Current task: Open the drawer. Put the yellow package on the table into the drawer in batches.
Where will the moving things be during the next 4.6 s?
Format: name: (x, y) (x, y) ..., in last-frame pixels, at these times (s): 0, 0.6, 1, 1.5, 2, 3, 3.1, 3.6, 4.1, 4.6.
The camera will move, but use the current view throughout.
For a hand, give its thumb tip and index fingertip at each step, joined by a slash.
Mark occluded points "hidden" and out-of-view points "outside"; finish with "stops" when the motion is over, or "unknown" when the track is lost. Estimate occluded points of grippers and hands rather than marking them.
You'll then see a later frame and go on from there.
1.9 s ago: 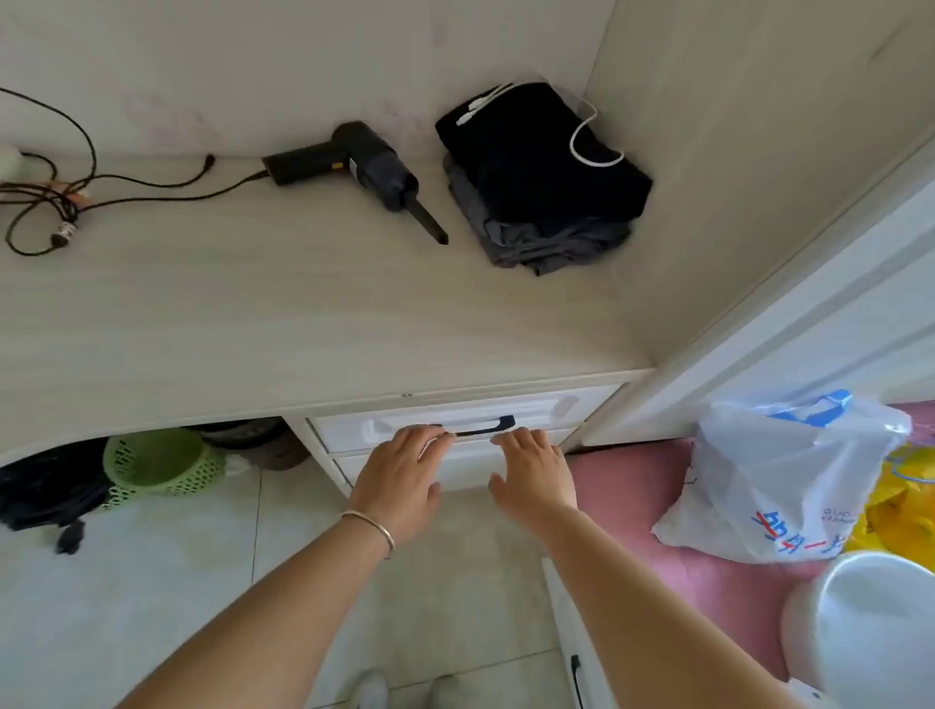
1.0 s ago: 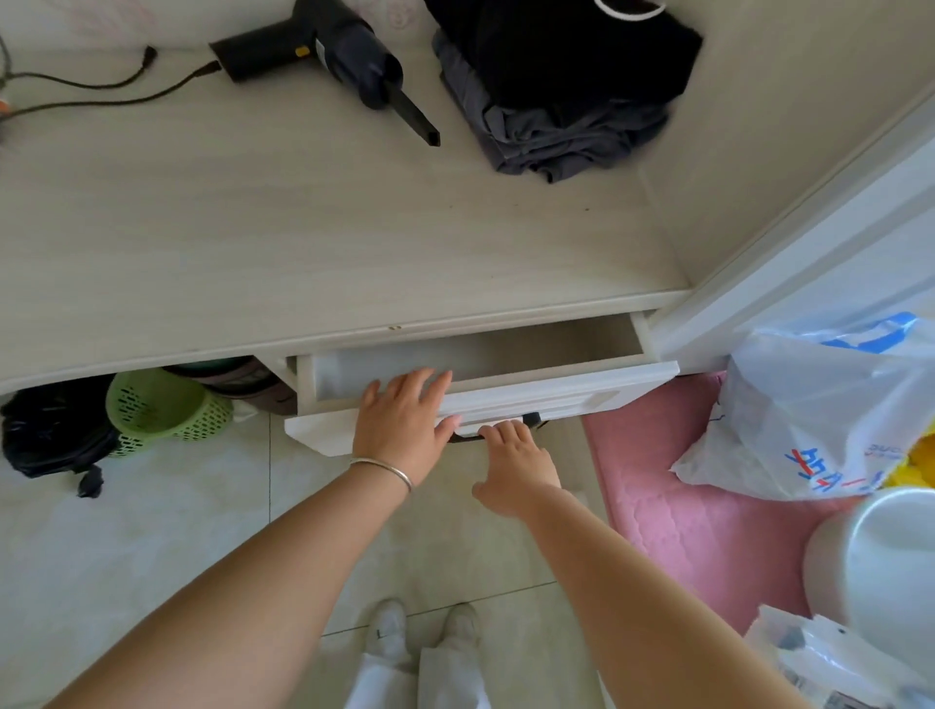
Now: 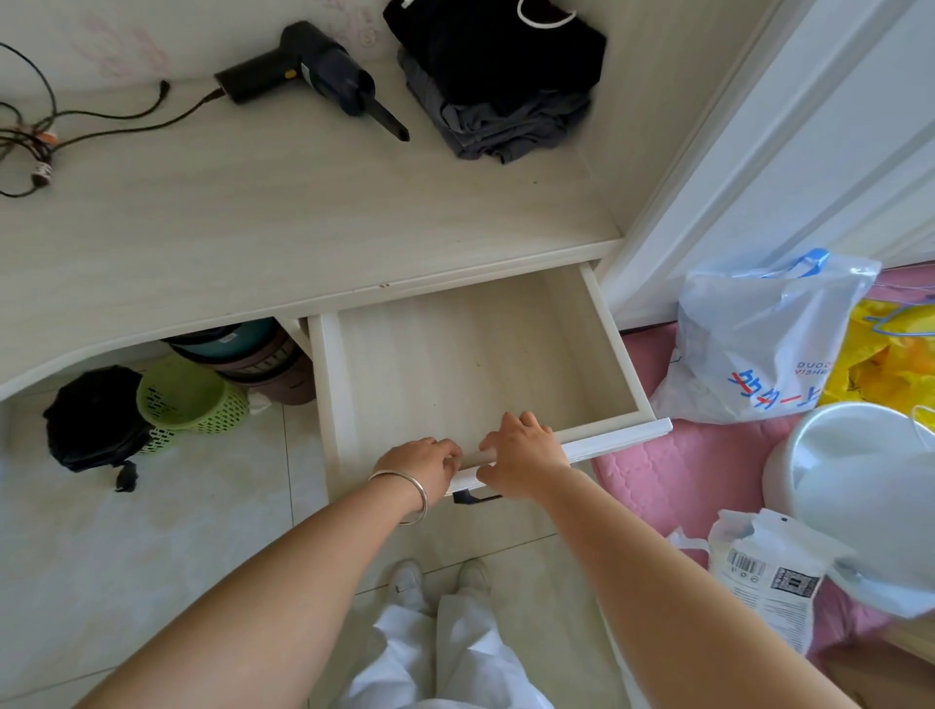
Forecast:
left hand: (449, 451)/(458, 452) (452, 482)/(460, 491) (435, 491)/(444, 491) (86, 503)/(119, 481) outside outside outside outside outside outside
right hand: (481, 459)/(477, 436) (504, 482)/(497, 477) (495, 486)/(486, 480) (216, 494)/(228, 476) outside outside outside outside outside outside

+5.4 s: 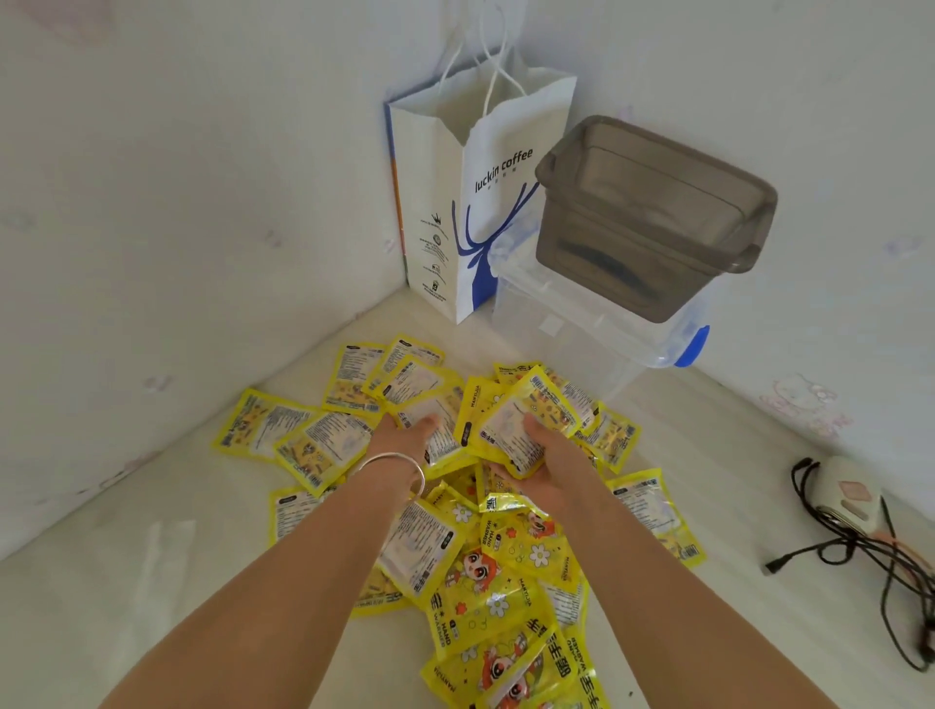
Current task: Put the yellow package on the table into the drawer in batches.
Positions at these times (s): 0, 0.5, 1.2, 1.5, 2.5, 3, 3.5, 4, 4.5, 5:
bunch of yellow packets: (435, 417) (513, 515) outside hidden outside outside outside stops
bunch of yellow packets: (519, 420) (582, 566) outside hidden outside outside outside stops
left hand: (436, 408)/(384, 411) (527, 510)/(482, 487) outside unknown
right hand: (518, 421)/(512, 422) (572, 588)/(586, 544) outside unknown

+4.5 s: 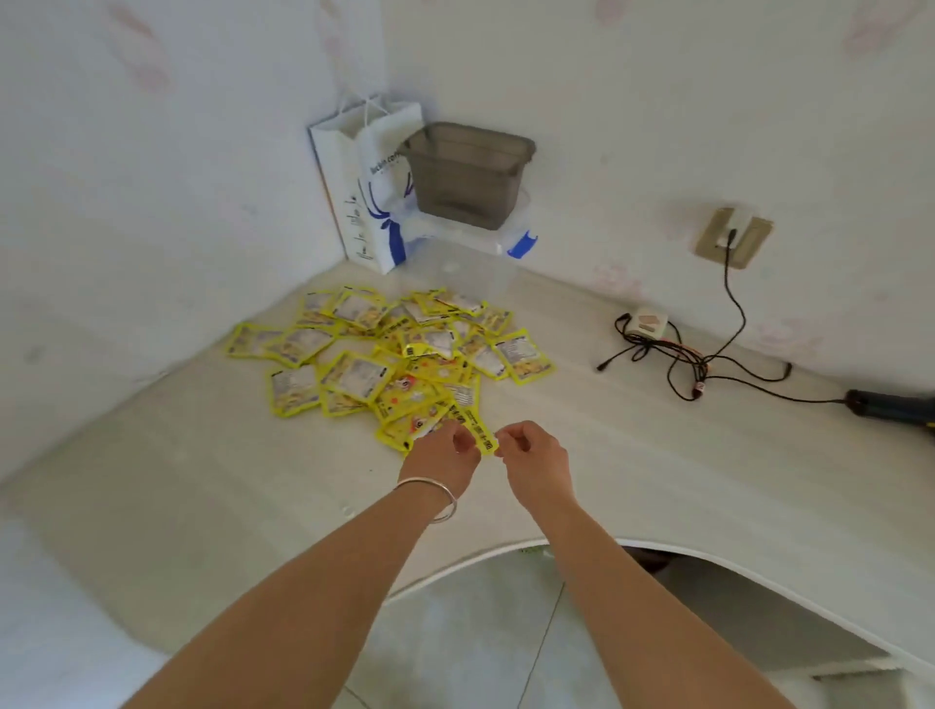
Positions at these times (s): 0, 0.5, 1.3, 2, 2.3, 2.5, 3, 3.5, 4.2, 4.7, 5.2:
bunch of yellow packets: (283, 344) (283, 344) (286, 343) (296, 337) (294, 338) (269, 331) (309, 303) (487, 355) (841, 591) outside outside
yellow packet: (356, 308) (356, 308) (350, 305) (343, 321) (350, 322) (360, 302) (367, 297) (539, 367) outside outside outside
left hand: (473, 449)/(473, 446) (323, 386)/(332, 384) (295, 339)/(241, 339) (305, 336)/(252, 327) (294, 336)/(285, 348) (268, 327)/(260, 346) (314, 296)/(304, 320) (483, 345)/(473, 358) (868, 608)/(871, 617) outside outside
right hand: (505, 435)/(494, 437) (375, 364)/(369, 367) (369, 309)/(369, 302) (337, 318)/(367, 312) (342, 317)/(372, 322) (349, 295)/(364, 318) (360, 293)/(359, 304) (538, 359)/(536, 368) outside outside outside

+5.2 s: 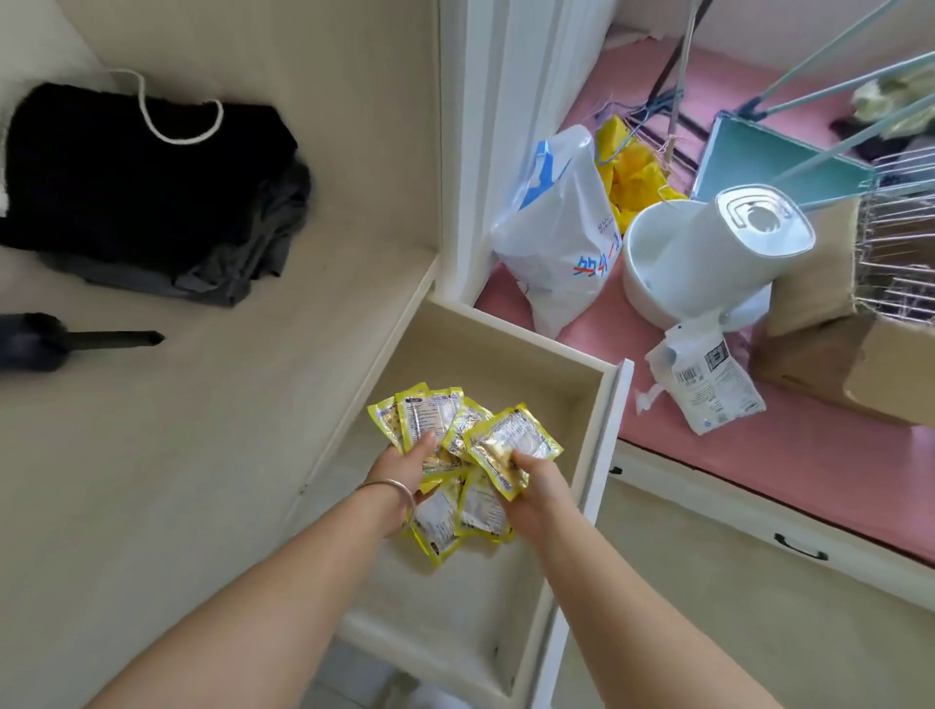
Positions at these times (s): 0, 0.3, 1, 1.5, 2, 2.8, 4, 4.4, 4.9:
yellow packet: (513, 447) (514, 458) (507, 419) stops
left hand: (435, 424)/(426, 446) (438, 433)/(408, 449) (437, 447)/(408, 435) (333, 454)/(333, 442) outside unknown
right hand: (502, 456)/(496, 453) (505, 457)/(504, 464) (512, 467)/(516, 467) (395, 452)/(395, 458) outside unknown

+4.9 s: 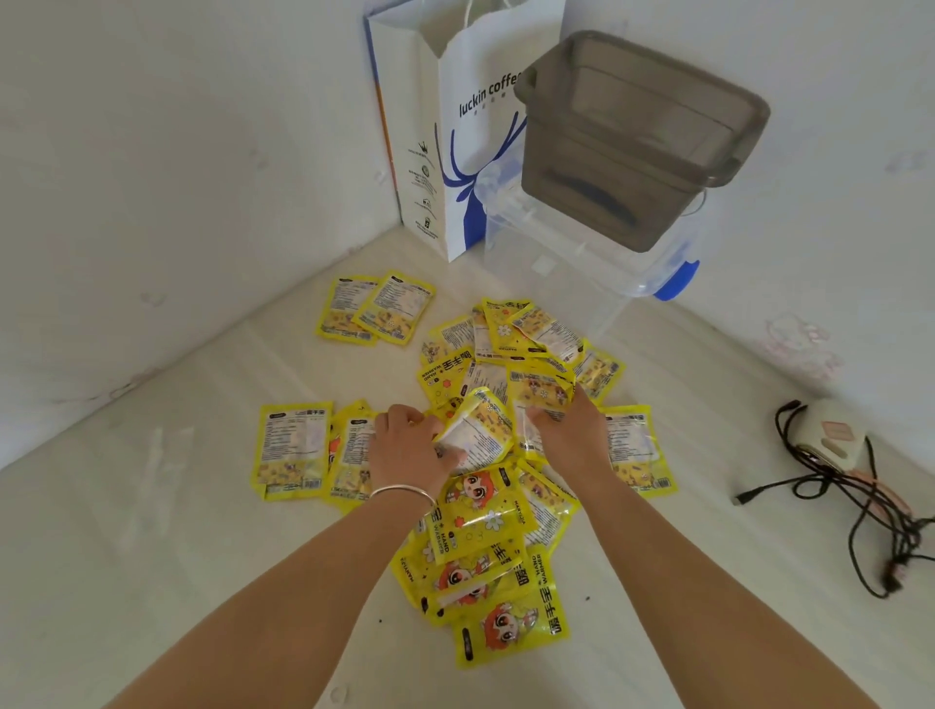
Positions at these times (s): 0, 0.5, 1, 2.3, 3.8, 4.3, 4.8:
yellow packet: (476, 431) (479, 439) (482, 445) outside outside outside hidden
bunch of yellow packets: (541, 409) (539, 411) (545, 410) outside outside outside hidden
left hand: (462, 449)/(441, 428) (469, 462)/(443, 441) (476, 473)/(440, 470) outside outside outside outside
right hand: (529, 404)/(557, 384) (532, 407)/(557, 387) (536, 406)/(563, 385) outside outside outside outside

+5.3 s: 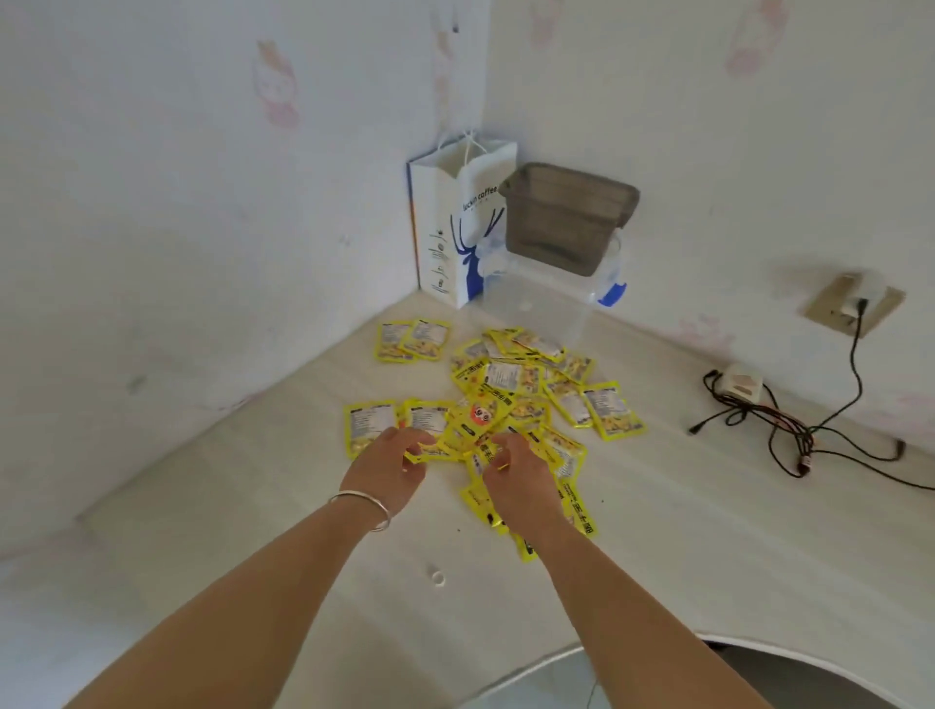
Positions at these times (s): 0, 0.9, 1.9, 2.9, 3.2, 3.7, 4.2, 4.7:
yellow packet: (371, 424) (375, 426) (431, 396) (469, 393) (500, 407) (713, 547) outside outside
bunch of yellow packets: (430, 425) (425, 430) (497, 379) (555, 400) (593, 421) (832, 652) outside outside
left hand: (418, 466)/(432, 446) (392, 434)/(342, 407) (432, 392)/(431, 393) (468, 392)/(462, 389) (501, 401)/(502, 393) (706, 531)/(717, 521) outside outside
right hand: (491, 462)/(486, 436) (404, 460)/(422, 409) (486, 380)/(508, 392) (549, 389)/(560, 416) (580, 414)/(583, 434) (823, 631)/(816, 643) outside outside

